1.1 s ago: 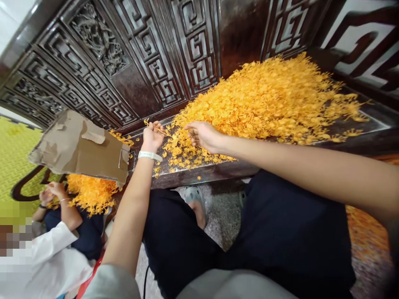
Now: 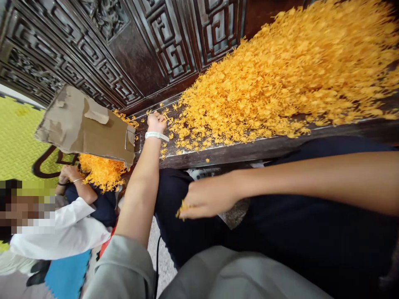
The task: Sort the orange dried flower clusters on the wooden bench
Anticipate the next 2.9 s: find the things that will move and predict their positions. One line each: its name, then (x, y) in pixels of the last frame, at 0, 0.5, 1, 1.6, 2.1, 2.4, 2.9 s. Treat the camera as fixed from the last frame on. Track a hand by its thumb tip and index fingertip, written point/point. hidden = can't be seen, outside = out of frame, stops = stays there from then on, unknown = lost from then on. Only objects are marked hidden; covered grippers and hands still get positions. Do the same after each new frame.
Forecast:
thin orange branched stem: (159, 115) (162, 106) (160, 107) (164, 106) (158, 106) (155, 109) (264, 185)
left hand: (157, 114)/(153, 113) (159, 102)/(165, 105) (160, 102)/(166, 108) (167, 105)/(172, 113) (160, 106)/(167, 114) (157, 101)/(167, 105) (265, 155)/(286, 171)
right hand: (184, 222)/(205, 215) (193, 165)/(194, 163) (209, 167)/(204, 170) (226, 157)/(231, 150) (212, 182)/(217, 157) (217, 188)/(212, 181) (238, 182)/(242, 174)

